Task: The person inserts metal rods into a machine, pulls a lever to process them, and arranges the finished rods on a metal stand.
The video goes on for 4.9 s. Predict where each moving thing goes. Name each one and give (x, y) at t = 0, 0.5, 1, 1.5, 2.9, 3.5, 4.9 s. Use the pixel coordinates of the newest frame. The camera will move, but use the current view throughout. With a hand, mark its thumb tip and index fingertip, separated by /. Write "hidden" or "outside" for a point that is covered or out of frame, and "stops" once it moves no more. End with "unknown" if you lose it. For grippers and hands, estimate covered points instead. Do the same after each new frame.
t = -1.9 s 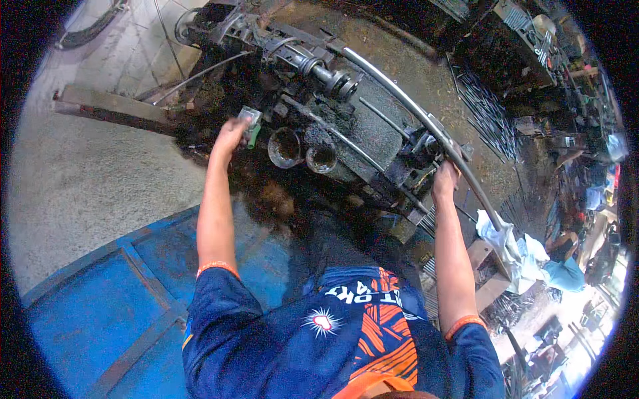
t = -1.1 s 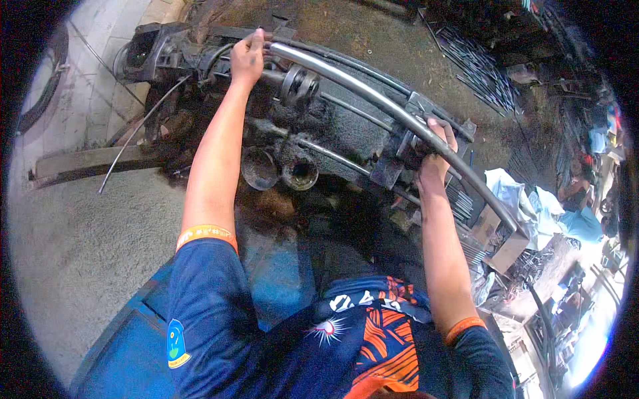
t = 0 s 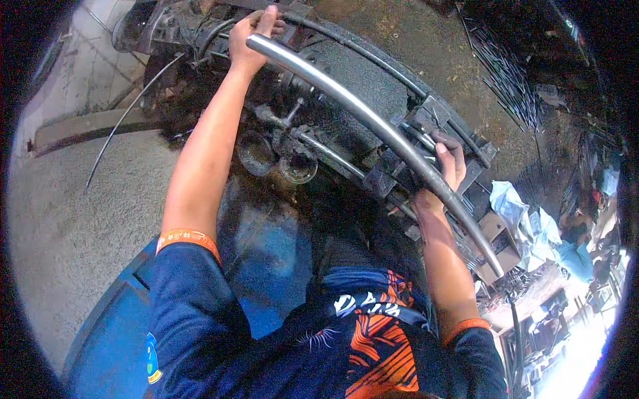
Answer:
long steel pipe lever: (391, 138) (399, 132) (417, 136) (433, 152) (429, 133) stops
left hand: (272, 9)/(277, 18) (284, 11)/(277, 22) outside/(274, 6) (336, 101)/(369, 68) (244, 163)/(229, 154) (248, 160)/(231, 144) (246, 158)/(234, 142)
right hand: (441, 145)/(433, 136) (442, 140)/(433, 131) (395, 203)/(400, 198) (386, 189)/(401, 193) (344, 147)/(346, 125) stops

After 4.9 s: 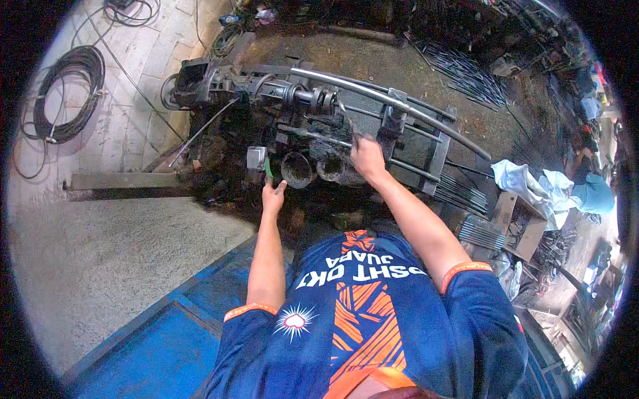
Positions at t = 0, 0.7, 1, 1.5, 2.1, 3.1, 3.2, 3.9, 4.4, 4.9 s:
long steel pipe lever: (399, 105) (399, 105) (399, 105) (399, 105) (399, 105) (400, 99) (398, 98) (390, 98) stops
small metal hand tool: (348, 122) (350, 128) (352, 129) (353, 125) (358, 145) hidden hidden hidden hidden hidden
left hand: (285, 182)/(272, 175) (284, 183)/(273, 174) (283, 181)/(273, 173) (284, 182)/(272, 176) (283, 182)/(270, 175) (279, 169)/(271, 168) stops
right hand: (356, 143)/(353, 130) (356, 144)/(354, 133) (359, 150)/(356, 129) (358, 143)/(357, 131) (367, 165)/(362, 149) (388, 87)/(396, 85) (384, 85)/(397, 92) (372, 101)/(389, 98) stops

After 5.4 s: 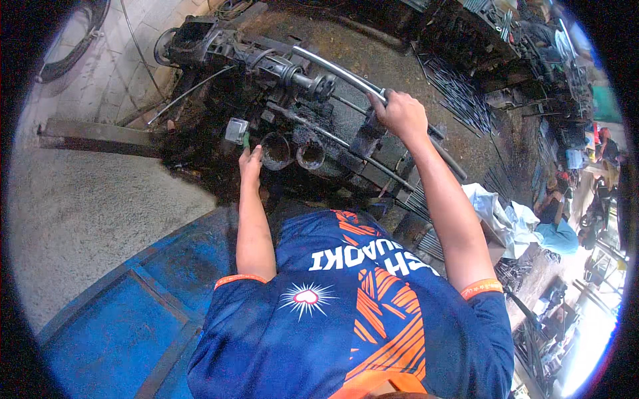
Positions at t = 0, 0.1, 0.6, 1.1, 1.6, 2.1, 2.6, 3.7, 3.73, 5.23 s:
left hand: (260, 146)/(250, 144) (261, 146)/(251, 143) (264, 146)/(253, 144) (263, 146)/(252, 146) (263, 147)/(259, 146) (264, 146)/(257, 143) (263, 148)/(254, 148) (264, 145)/(262, 150) (264, 145)/(262, 150) (241, 150)/(234, 149)
right hand: (370, 98)/(391, 103) (370, 98)/(391, 103) (370, 96)/(391, 105) (367, 96)/(390, 104) (367, 93)/(389, 103) (379, 86)/(389, 99) stops

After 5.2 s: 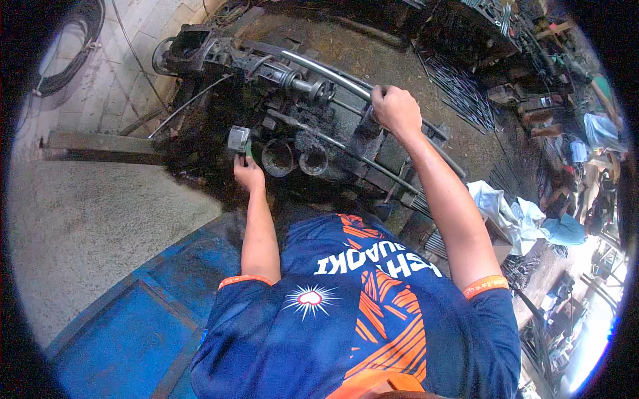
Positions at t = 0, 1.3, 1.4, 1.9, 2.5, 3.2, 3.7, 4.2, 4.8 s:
long thin metal rod: (187, 104) (196, 101) (187, 112) (188, 72) (205, 42) (189, 24) (191, 24) (196, 39) (213, 99)
spoked metal pulley wheel: (164, 57) (164, 57) (164, 57) (164, 52) (183, 50) (181, 53) (180, 53) (173, 53) (168, 55)
left hand: (245, 157)/(239, 155) (198, 104)/(191, 98) (201, 108)/(195, 99) (169, 48)/(167, 43) (188, 41)/(188, 32) (189, 40)/(186, 33) (186, 40)/(181, 30) (179, 36)/(175, 30) (234, 99)/(240, 91)

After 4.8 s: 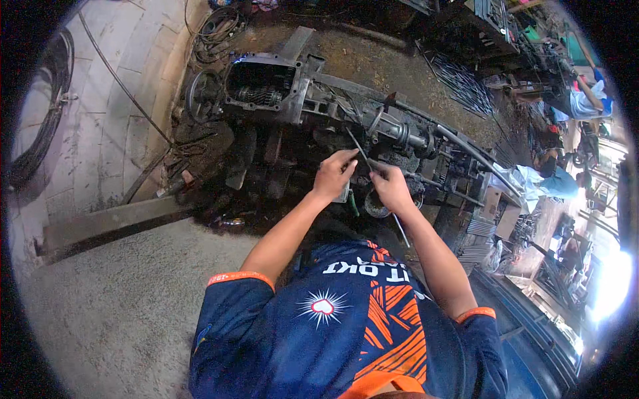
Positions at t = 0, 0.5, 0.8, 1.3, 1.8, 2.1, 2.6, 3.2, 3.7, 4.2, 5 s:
long thin metal rod: (379, 183) (363, 187) (355, 192) stops
green lever handle: (353, 203) (353, 203) (353, 203) (350, 204) (376, 212) (375, 209) (369, 205) (364, 203) (366, 203) (373, 205) (372, 205)
left hand: (354, 161)/(354, 149) (355, 170)/(352, 153) (339, 196)/(331, 191) (341, 209)/(341, 207) (358, 208)/(359, 206) (368, 206)/(361, 203) (378, 198)/(353, 195) (374, 199)/(353, 194) (374, 199)/(355, 196) (378, 201)/(370, 194) (378, 202)/(369, 194)
right hand: (371, 173)/(368, 162) (377, 163)/(380, 150) (482, 145)/(482, 142) (479, 145)/(475, 143) (479, 144)/(474, 140) (479, 144)/(475, 141) stops

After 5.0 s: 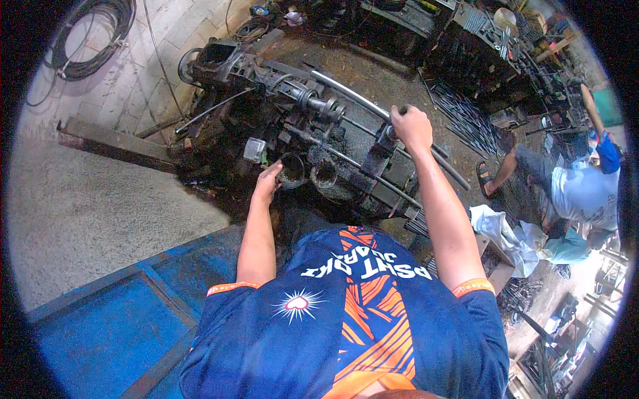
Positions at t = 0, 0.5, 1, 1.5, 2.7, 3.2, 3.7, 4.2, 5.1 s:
long steel pipe lever: (397, 122) (399, 122) (400, 123) (404, 123) (411, 127) (412, 126) stops
left hand: (281, 165)/(281, 160) (282, 166)/(280, 160) (282, 166)/(280, 162) (287, 170)/(265, 161) (286, 171)/(269, 158) (285, 169)/(271, 159) stops
right hand: (394, 108)/(405, 115) (396, 108)/(405, 114) (398, 111)/(408, 117) (404, 111)/(410, 118) (409, 112)/(418, 125) (408, 112)/(417, 125) (410, 114)/(419, 124) stops

